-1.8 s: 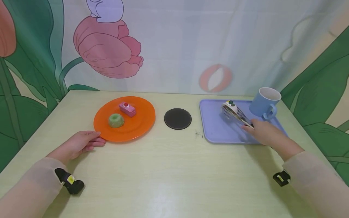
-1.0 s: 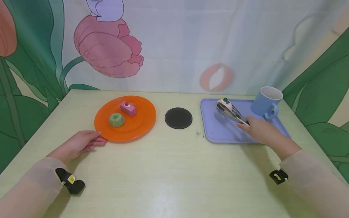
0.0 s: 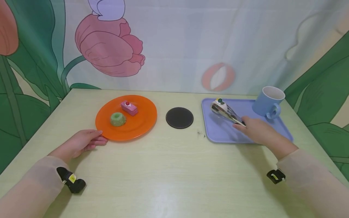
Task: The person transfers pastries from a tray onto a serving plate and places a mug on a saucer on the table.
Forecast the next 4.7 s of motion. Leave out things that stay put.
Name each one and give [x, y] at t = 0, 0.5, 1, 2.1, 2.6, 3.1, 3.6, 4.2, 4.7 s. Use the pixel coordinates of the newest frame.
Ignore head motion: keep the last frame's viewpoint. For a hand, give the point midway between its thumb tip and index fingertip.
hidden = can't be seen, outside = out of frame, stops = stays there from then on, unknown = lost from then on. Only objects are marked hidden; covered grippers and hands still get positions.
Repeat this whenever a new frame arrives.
metal serving tongs: [233, 119] [232, 119] [230, 120] [225, 120] [221, 120] [218, 120] [214, 120] [212, 120] [207, 120]
white cake roll with fruit topping: [220, 106] [218, 106] [216, 107] [210, 108] [206, 109] [203, 108] [199, 108] [196, 109] [192, 109]
right hand: [232, 125] [231, 125] [229, 126] [224, 126] [222, 126] [218, 125] [215, 124] [213, 125] [209, 124]

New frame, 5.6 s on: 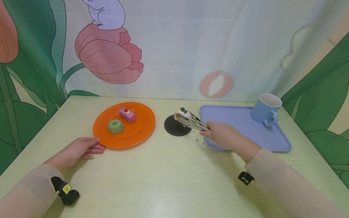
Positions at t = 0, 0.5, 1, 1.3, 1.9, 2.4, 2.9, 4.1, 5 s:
metal serving tongs: [198, 125] [194, 125] [190, 124] [189, 124] [186, 123] [182, 122] [180, 122] [170, 122] [161, 125]
white cake roll with fruit topping: [184, 115] [179, 115] [176, 115] [175, 115] [172, 114] [168, 113] [166, 113] [157, 114] [147, 118]
right hand: [202, 132] [198, 131] [195, 130] [194, 130] [191, 130] [188, 129] [186, 128] [178, 128] [169, 130]

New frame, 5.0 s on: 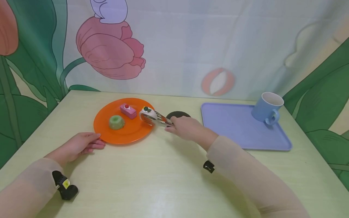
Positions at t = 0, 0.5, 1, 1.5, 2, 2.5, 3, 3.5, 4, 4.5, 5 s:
metal serving tongs: [162, 122] [157, 123] [152, 123] [149, 124] [147, 125] [145, 126] [145, 126] [147, 126] [150, 127] [156, 127] [160, 128]
white cake roll with fruit topping: [148, 114] [144, 116] [139, 117] [136, 119] [134, 120] stops
right hand: [170, 127] [165, 127] [161, 128] [158, 128] [156, 130] [155, 131] [155, 131] [158, 132] [161, 132] [166, 133] [169, 133]

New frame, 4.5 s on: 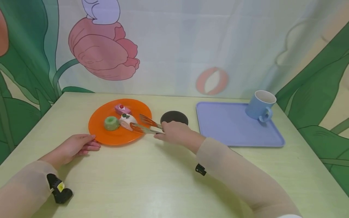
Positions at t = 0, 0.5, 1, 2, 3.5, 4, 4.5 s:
metal serving tongs: [151, 127] [155, 128] [163, 127] [184, 128] [210, 130] [221, 131] [237, 132]
right hand: [161, 133] [165, 133] [172, 133] [191, 134] [213, 135] [222, 135] [237, 140]

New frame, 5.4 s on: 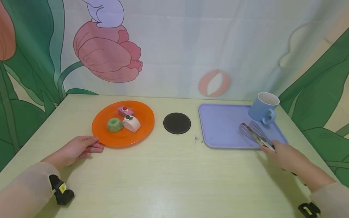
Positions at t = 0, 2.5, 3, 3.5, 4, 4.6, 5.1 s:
metal serving tongs: [262, 140] [284, 154] stops
right hand: [259, 144] [277, 152] [277, 152] unknown

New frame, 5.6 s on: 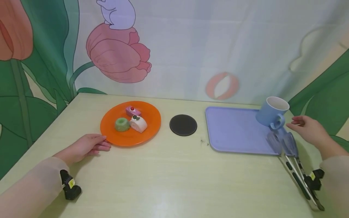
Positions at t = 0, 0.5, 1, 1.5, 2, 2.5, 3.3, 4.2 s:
light blue mug: [272, 113] [272, 113] [272, 113] [272, 112] [273, 113] [273, 113] [270, 107] [263, 110]
left hand: [114, 136] [114, 136] [114, 136] [114, 136] [114, 136] [115, 146] [167, 159] [182, 146]
right hand: [281, 120] [281, 120] [273, 117] [270, 119] [271, 120] [270, 120] [271, 116] [267, 120]

